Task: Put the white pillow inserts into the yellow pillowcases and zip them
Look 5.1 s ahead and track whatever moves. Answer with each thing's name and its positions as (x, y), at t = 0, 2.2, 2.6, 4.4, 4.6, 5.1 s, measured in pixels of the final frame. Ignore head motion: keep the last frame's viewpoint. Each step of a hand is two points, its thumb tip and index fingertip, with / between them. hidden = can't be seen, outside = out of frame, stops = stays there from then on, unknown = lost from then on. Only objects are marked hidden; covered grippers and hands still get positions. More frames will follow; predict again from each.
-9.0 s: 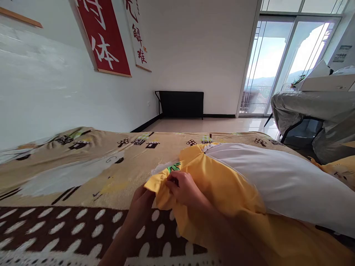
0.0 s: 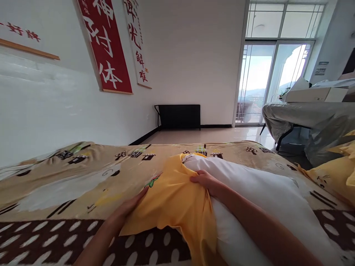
yellow pillowcase: (176, 203) (168, 203) (169, 203) (174, 201) (176, 202) (181, 206)
right hand: (189, 181)/(187, 180) (184, 191)/(182, 192) (184, 193)/(181, 194) (184, 181)/(184, 185) (185, 179)/(185, 184) (192, 200)/(188, 197)

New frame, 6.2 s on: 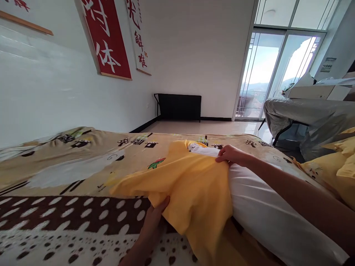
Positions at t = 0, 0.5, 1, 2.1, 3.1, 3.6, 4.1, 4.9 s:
yellow pillowcase: (194, 191) (192, 193) (172, 169) (165, 170) (178, 154) (183, 154) (184, 166) (167, 159)
white pillow insert: (269, 199) (261, 192) (287, 145) (260, 171) (283, 162) (261, 162) (263, 174) (263, 174)
left hand: (171, 199)/(169, 195) (172, 198)/(171, 193) (193, 181)/(195, 183) (204, 158)/(204, 148) (245, 136)/(244, 138) (216, 142)/(215, 142) (233, 164)/(233, 164) (201, 170)/(205, 162)
right hand: (213, 161)/(218, 159) (214, 163)/(213, 165) (218, 171)/(220, 174) (229, 160)/(224, 145) (212, 165)/(207, 157) (221, 151)/(216, 147) (223, 126)/(211, 121) (217, 121)/(219, 131)

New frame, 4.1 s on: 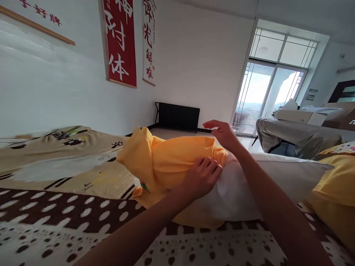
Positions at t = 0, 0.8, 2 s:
yellow pillowcase: (173, 166) (159, 159) (154, 161)
left hand: (215, 169)/(216, 169) (188, 172)/(192, 165) (138, 157)/(142, 153)
right hand: (210, 136)/(200, 131) (206, 131)/(206, 140) (158, 141)/(161, 147)

